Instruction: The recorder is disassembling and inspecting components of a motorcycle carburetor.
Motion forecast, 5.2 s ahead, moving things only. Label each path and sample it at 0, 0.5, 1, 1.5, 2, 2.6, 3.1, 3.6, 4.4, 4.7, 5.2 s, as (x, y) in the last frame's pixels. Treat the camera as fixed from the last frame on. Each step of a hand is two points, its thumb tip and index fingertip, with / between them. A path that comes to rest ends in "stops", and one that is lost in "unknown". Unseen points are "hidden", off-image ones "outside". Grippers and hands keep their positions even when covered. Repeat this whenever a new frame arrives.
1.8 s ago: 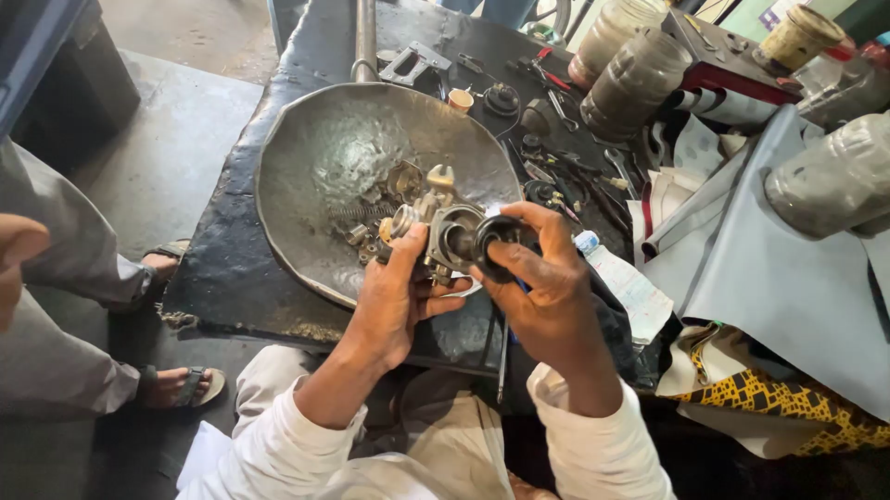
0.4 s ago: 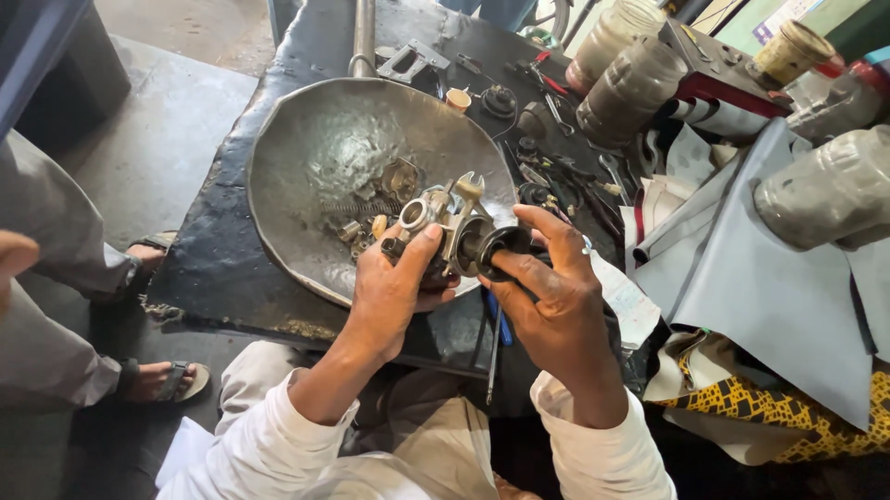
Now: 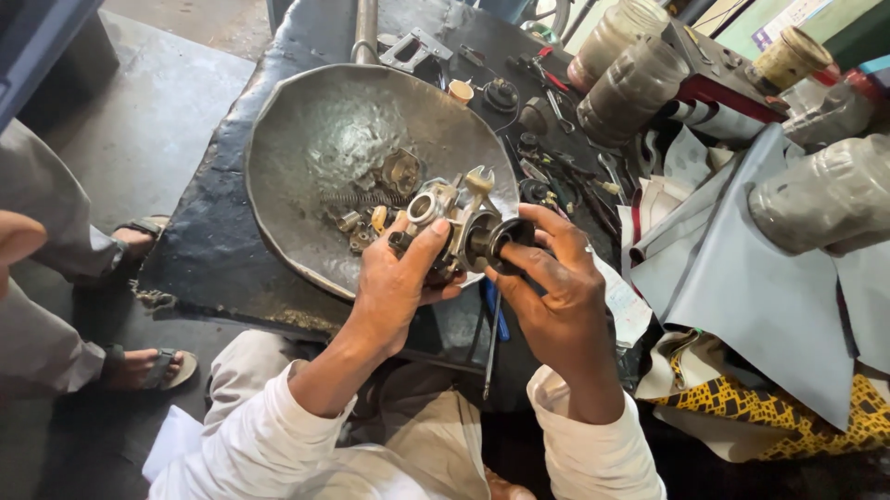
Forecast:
metal carburetor body: (448, 229) (449, 229) (457, 234) (458, 233) (457, 238) (454, 241) (450, 240) (453, 235) (456, 244) (462, 246) (464, 278)
black rubber diaphragm with slide: (508, 246) (486, 244) (489, 251) (483, 250) (485, 251) (480, 255) (477, 254) (472, 249) (476, 256) (479, 256) (486, 283)
left hand: (437, 225)/(450, 218) (440, 229)/(448, 220) (438, 230)/(459, 235) (437, 228)/(466, 239) (432, 228)/(469, 245) (435, 230)/(469, 255) (433, 231)/(467, 248) (422, 226)/(460, 244) (425, 231)/(462, 243) (428, 235)/(467, 247) (461, 240)/(475, 253)
right hand: (489, 272)/(500, 247) (497, 268)/(520, 216) (508, 231)/(518, 226) (507, 255)/(516, 263) (502, 241)/(509, 229) (487, 242)/(493, 225) (484, 248)/(480, 217) (515, 239)/(501, 220) (520, 254)/(504, 225) (521, 252)/(506, 225) (522, 268)/(510, 242)

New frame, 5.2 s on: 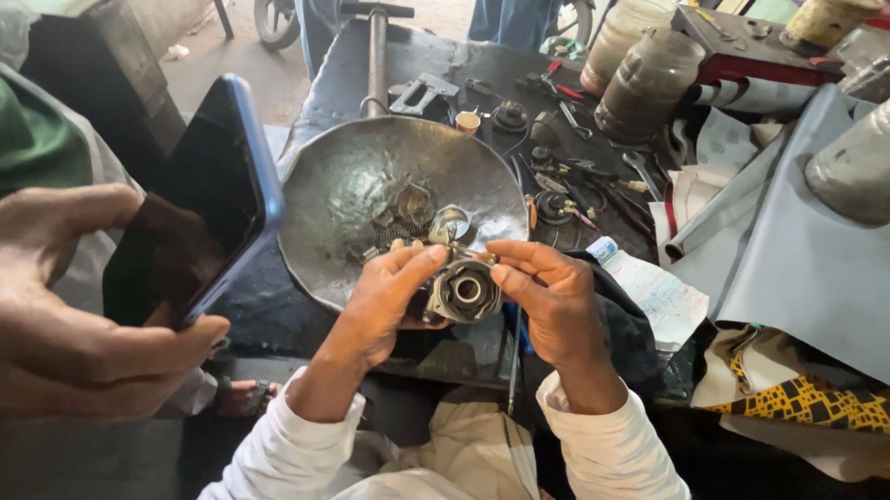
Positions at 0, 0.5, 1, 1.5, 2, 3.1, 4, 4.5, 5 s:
black rubber diaphragm with slide: (469, 290) (469, 290) (459, 275) (458, 274) (453, 278) (458, 293) (455, 281) (458, 283) (460, 285)
left hand: (436, 252)/(459, 263) (439, 267)/(459, 260) (424, 259)/(443, 252) (424, 255)/(443, 253) (418, 261)/(437, 254) (431, 272)/(443, 260) (431, 269)/(434, 249) (425, 267)/(431, 252) (426, 263)/(445, 261)
right hand: (500, 271)/(490, 248) (498, 268)/(483, 246) (484, 291)/(480, 241) (466, 299)/(470, 242) (480, 292)/(478, 237) (457, 282)/(469, 240) (459, 315)/(470, 277) (491, 292)/(483, 252) (455, 326)/(475, 245)

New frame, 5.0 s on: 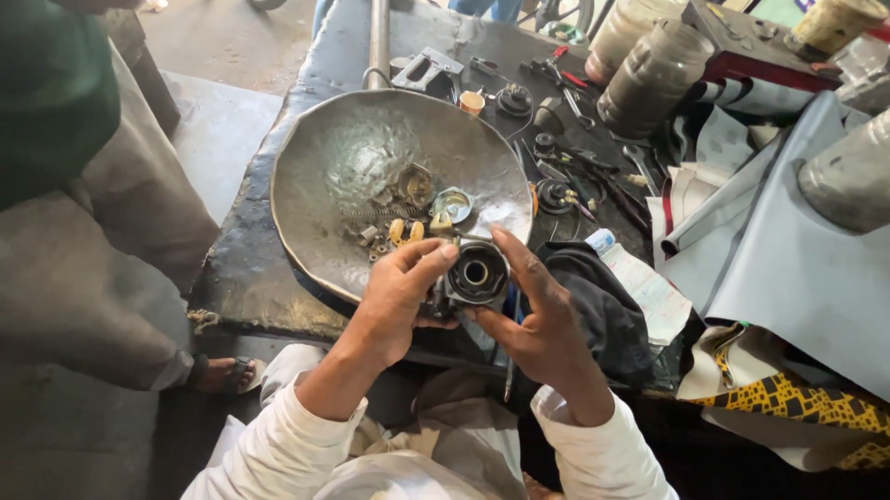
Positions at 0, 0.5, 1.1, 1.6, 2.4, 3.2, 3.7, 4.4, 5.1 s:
metal carburetor body: (456, 278) (345, 181) (339, 176) (352, 190) (359, 217) (384, 234) (402, 245) stops
black rubber diaphragm with slide: (477, 272) (352, 162) (347, 163) (358, 177) (362, 201) (392, 221) (413, 237) (430, 236) hidden
round metal carburetor cap: (452, 207) (452, 207) (440, 195) (572, 284) (574, 287) (579, 302) (499, 255) (468, 249) (416, 240)
left hand: (445, 248)/(461, 247) (315, 147)/(350, 148) (306, 142)/(340, 148) (322, 158)/(354, 158) (318, 180)/(352, 183) (345, 198)/(376, 203) (364, 224)/(382, 214) (380, 229)/(389, 215) (381, 234)/(378, 211)
right hand: (471, 313)/(499, 232) (550, 225)/(553, 210) (457, 210)/(455, 205) (593, 285)/(587, 286) (562, 297)/(590, 270) (563, 331)/(594, 294) (538, 256)/(499, 234) (459, 261)/(484, 219) (412, 251)/(448, 211)

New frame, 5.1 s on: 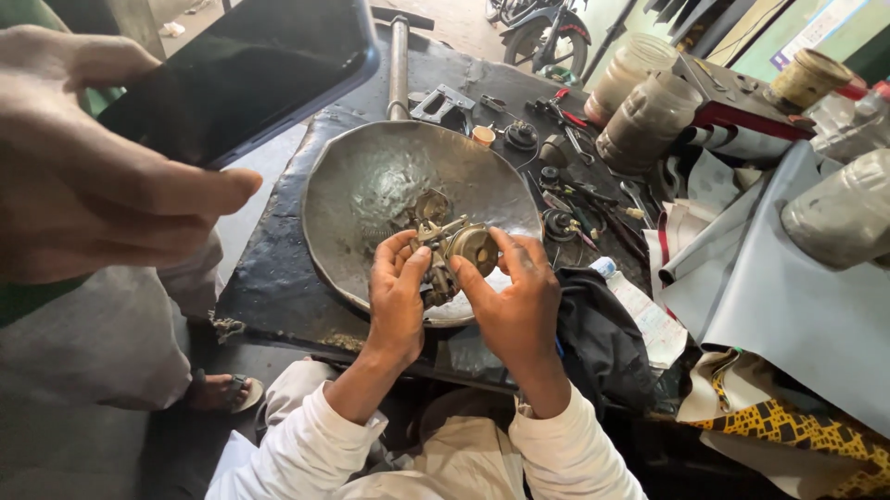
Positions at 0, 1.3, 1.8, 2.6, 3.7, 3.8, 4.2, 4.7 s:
metal carburetor body: (442, 261) (436, 257) (428, 260) (373, 179) (374, 142) (377, 144) (379, 139) (405, 159)
round metal carburetor cap: (473, 251) (456, 268) (448, 268) (398, 191) (395, 156) (397, 157) (397, 159) (424, 177)
left hand: (420, 251)/(416, 231) (427, 264)/(414, 230) (437, 266)/(420, 235) (405, 189)/(366, 151) (399, 151)/(375, 122) (401, 153)/(376, 121) (404, 155)/(383, 123) (424, 187)/(401, 129)
right hand: (456, 265)/(489, 230) (438, 303)/(485, 241) (430, 307)/(461, 252) (553, 227)/(558, 207) (495, 271)/(494, 269) (468, 263)/(472, 262) (437, 262)/(448, 267) (444, 179)/(439, 181)

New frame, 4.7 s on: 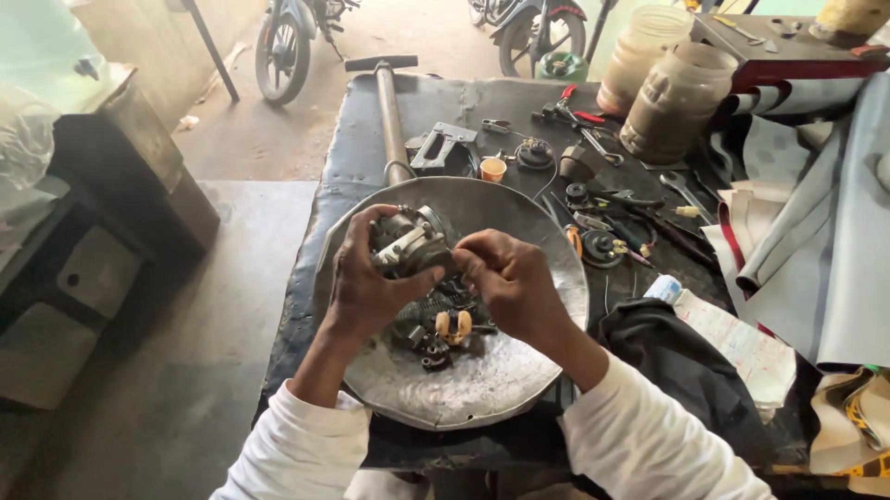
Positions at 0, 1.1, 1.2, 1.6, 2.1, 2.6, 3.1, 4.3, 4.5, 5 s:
metal carburetor body: (409, 246) (412, 252) (414, 252) (414, 252) (416, 254) (417, 255) (419, 257) (391, 240) (368, 242) (374, 250)
round metal carburetor cap: (435, 261) (434, 266) (435, 266) (435, 265) (435, 267) (436, 269) (439, 270) (414, 248) (394, 245) (397, 249)
yellow twin carburetor float: (453, 326) (453, 326) (453, 326) (453, 326) (453, 326) (453, 326) (453, 326) (453, 326) (451, 338) (493, 304)
left hand: (437, 273)/(397, 212) (446, 286)/(399, 219) (447, 287)/(399, 218) (446, 287)/(399, 219) (446, 286)/(398, 221) (448, 287)/(400, 222) (442, 289)/(401, 223) (426, 261)/(367, 217) (396, 242)/(355, 217) (399, 246)/(361, 224)
right hand: (459, 259)/(454, 261) (461, 254)/(458, 254) (460, 256)/(458, 256) (463, 254)/(461, 255) (461, 255)/(460, 259) (463, 258)/(460, 255) (460, 262)/(458, 263) (465, 311)/(455, 304) (466, 347)/(453, 333) (482, 299)/(499, 291)

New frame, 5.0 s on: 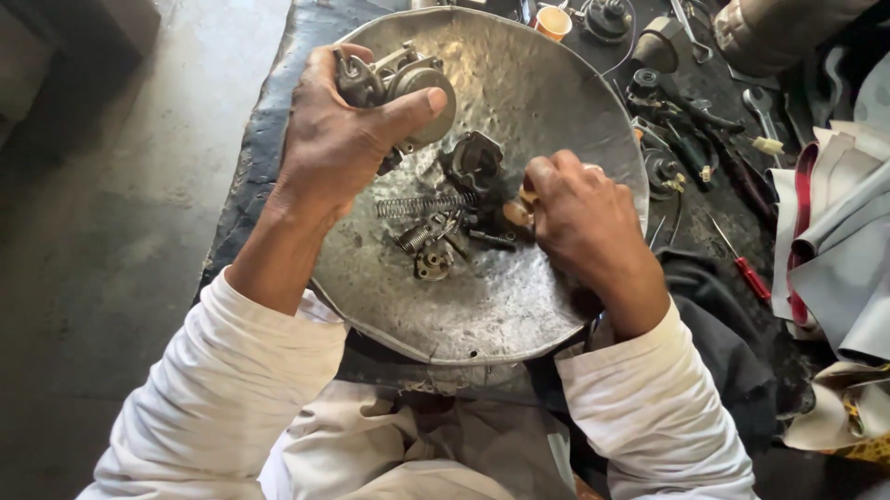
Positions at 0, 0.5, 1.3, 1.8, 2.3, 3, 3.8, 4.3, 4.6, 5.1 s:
metal carburetor body: (389, 97) (378, 104) (384, 93) (381, 90) (381, 96) (392, 100) (399, 109) (401, 88) (403, 80) (410, 80)
round metal carburetor cap: (423, 104) (415, 91) (421, 83) (417, 79) (419, 81) (425, 71) (434, 84) (442, 77) (446, 76) (452, 85)
yellow twin carburetor float: (521, 207) (521, 198) (520, 185) (507, 188) (494, 192) (476, 189) (476, 189) hidden hidden hidden
left hand: (430, 99)/(373, 50) (415, 79)/(383, 37) (415, 63)/(387, 28) (411, 62)/(393, 23) (407, 59)/(401, 41) (404, 54)/(421, 55) (384, 51)/(419, 84) (395, 59)/(384, 64) (405, 60)/(376, 50) (417, 69)/(380, 52)
right hand: (514, 199)/(536, 193) (495, 237)/(465, 196) (509, 244)/(486, 199) (480, 215)/(480, 201) (503, 200)/(510, 199) (453, 143)/(453, 123) (428, 137)/(421, 122) (439, 125)/(452, 124) (448, 128)/(450, 117) (453, 132)/(459, 138)

